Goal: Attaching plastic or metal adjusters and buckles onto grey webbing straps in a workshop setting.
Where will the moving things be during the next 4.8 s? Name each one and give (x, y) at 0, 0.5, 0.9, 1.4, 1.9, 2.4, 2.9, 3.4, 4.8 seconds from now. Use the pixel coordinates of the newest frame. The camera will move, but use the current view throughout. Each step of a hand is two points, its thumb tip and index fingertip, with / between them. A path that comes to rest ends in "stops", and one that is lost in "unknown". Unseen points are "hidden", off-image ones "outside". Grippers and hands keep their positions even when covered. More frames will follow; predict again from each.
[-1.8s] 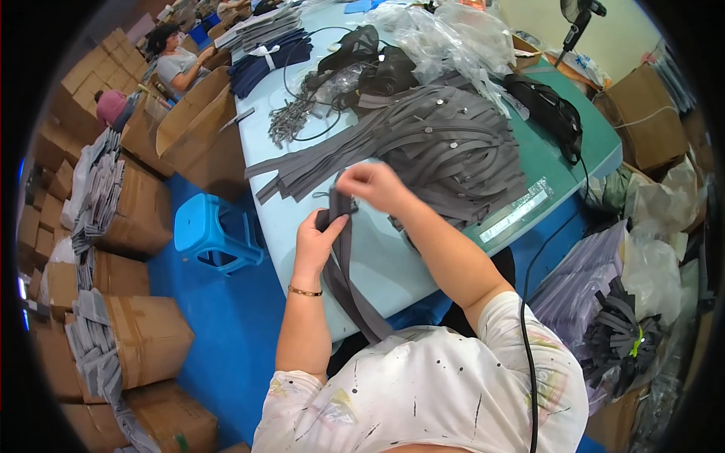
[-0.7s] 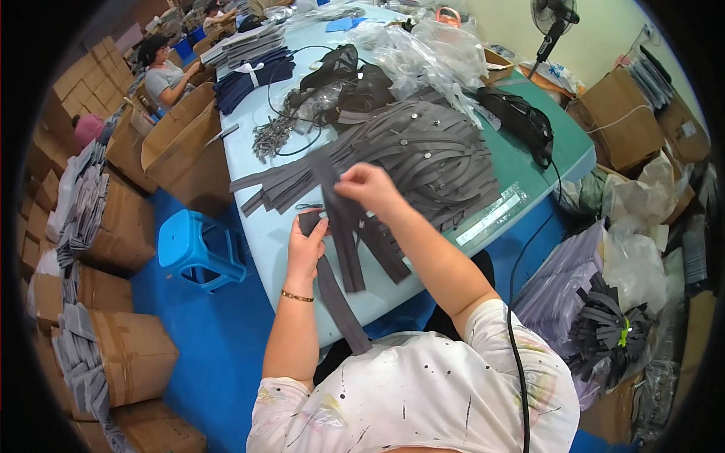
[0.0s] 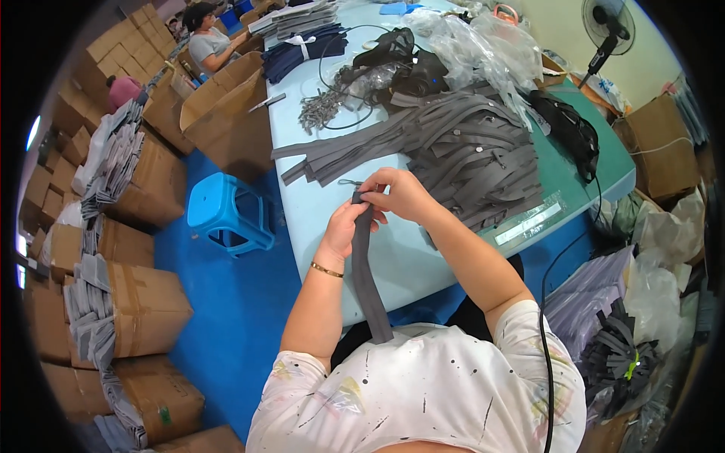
grey zipper strap: (362, 270) (353, 262) (345, 264) (353, 260) (339, 267) (355, 264) (360, 265) (359, 259) (366, 265)
small metal slider: hidden hidden hidden (354, 186) (359, 200) (361, 189) (362, 191) (361, 186) (368, 200)
left hand: (362, 200)/(380, 197) (364, 194)/(356, 180) (366, 199)/(365, 195) (328, 189)/(336, 188) (346, 199)/(347, 196) (360, 199)/(361, 192) (362, 197)/(366, 195) (356, 194)/(354, 183) (361, 205)/(364, 192)
right hand: (369, 196)/(368, 188) (375, 181)/(370, 176) (372, 190)/(374, 191) (356, 185)/(358, 188) (367, 206)/(368, 200) (369, 189)/(364, 183) (373, 190)/(365, 182) (369, 192)/(363, 179) (370, 207)/(375, 205)

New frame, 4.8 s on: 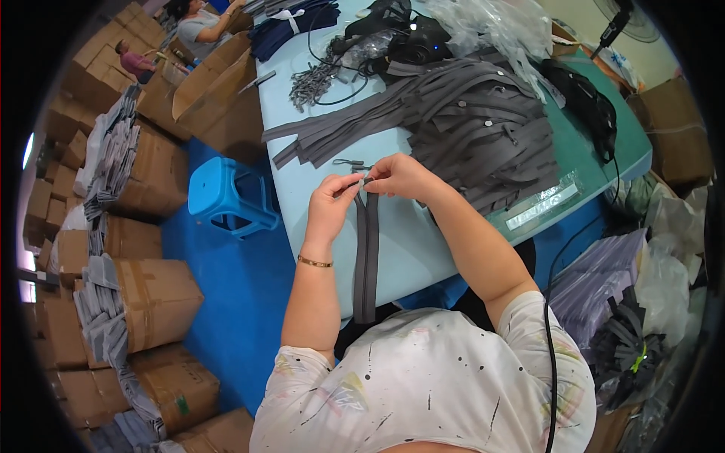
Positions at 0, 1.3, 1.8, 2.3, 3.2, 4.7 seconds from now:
grey zipper strap: (366, 251) (370, 247) (371, 245) (367, 245) (360, 248) (471, 85)
left hand: (357, 187)/(360, 173) (354, 183)/(356, 180) (359, 185)/(362, 185) (361, 185)/(364, 185) (358, 183)/(364, 187) (332, 169)/(330, 163)
right hand: (367, 189)/(372, 187) (366, 181)/(358, 172) (365, 178)/(356, 168) (363, 177)/(358, 171) (361, 180)/(362, 173) (539, 59)/(548, 57)

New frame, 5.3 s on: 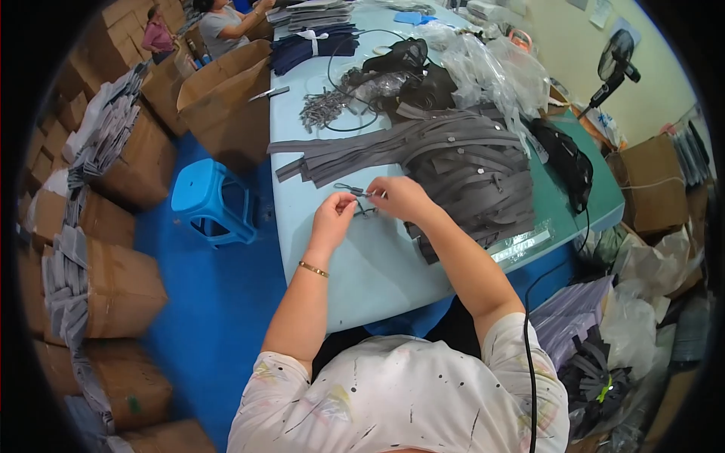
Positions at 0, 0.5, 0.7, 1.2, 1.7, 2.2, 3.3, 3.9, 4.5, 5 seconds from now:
grey zipper strap: hidden (331, 148) (326, 150) (346, 131) (336, 171) (329, 185) (317, 191) (315, 196) (280, 268) (354, 262)
grey zipper strap: hidden hidden hidden hidden hidden hidden hidden (342, 159) (352, 129) (350, 224)
left hand: (354, 203)/(354, 200) (360, 199)/(360, 196) (356, 194)/(356, 194) (344, 183)/(327, 172) (342, 185)/(317, 165) (291, 184)/(296, 179) (250, 205)/(253, 191) (277, 190)/(282, 186) (217, 247)/(226, 233) (337, 183)/(333, 186)
right hand: (375, 203)/(374, 197) (343, 154)/(341, 144) (334, 159)/(333, 152) (356, 127)/(355, 126) (351, 175)/(348, 170) (396, 166)/(390, 165) (498, 118)/(497, 110) (321, 202)/(326, 201) (379, 123)/(374, 116) (350, 197)/(343, 193)

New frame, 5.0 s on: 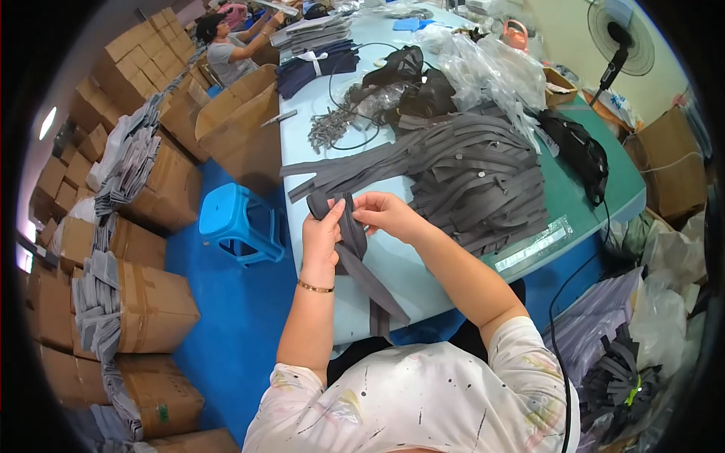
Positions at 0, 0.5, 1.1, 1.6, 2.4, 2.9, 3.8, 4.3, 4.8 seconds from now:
grey zipper strap: (362, 275) (365, 270) (336, 266) (367, 274) (373, 270) (375, 280) stops
grey zipper strap: (355, 240) (369, 282) (321, 300) (378, 259) (352, 276) (376, 262) stops
left hand: (342, 201)/(339, 204) (355, 218)/(349, 216) (296, 275)/(295, 275) (360, 205)/(362, 208) (354, 206)/(347, 205) (368, 214)/(369, 214) (368, 213)/(370, 216) (369, 216)/(372, 216) (364, 211)/(362, 206)
right hand: (355, 213)/(350, 210) (363, 214)/(364, 213) (370, 235)/(369, 221) (369, 229)/(369, 227) (379, 206)/(380, 195) (385, 196)/(377, 194) (383, 197)/(377, 197) (380, 201)/(377, 204) (378, 206)/(375, 205)

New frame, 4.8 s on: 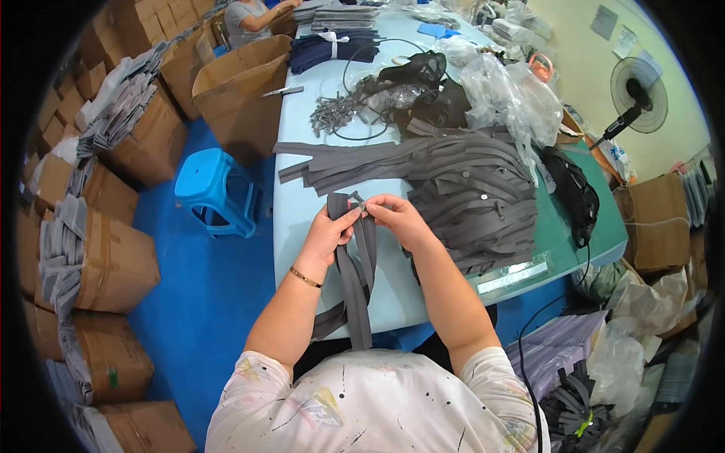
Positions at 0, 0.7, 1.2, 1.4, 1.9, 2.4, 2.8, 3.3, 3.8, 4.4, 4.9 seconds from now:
grey zipper strap: (353, 277) (340, 269) (342, 278) (342, 278) (343, 281) (353, 285) stops
grey zipper strap: (368, 263) (352, 251) (364, 271) stops
left hand: (356, 210)/(354, 204) (327, 194)/(329, 187) (345, 207)/(349, 200) (348, 210)/(350, 202) (353, 212)/(356, 205) (356, 214)/(355, 208) (351, 217)/(345, 205) (354, 215)/(350, 213) (355, 214)/(351, 214) (357, 215)/(355, 216) (354, 218)/(353, 221)
right hand: (371, 206)/(368, 205) (375, 197)/(374, 191) (361, 211)/(363, 212) (360, 214)/(363, 217) (360, 216)/(364, 218) (362, 217)/(365, 214) (358, 220)/(357, 205) stops

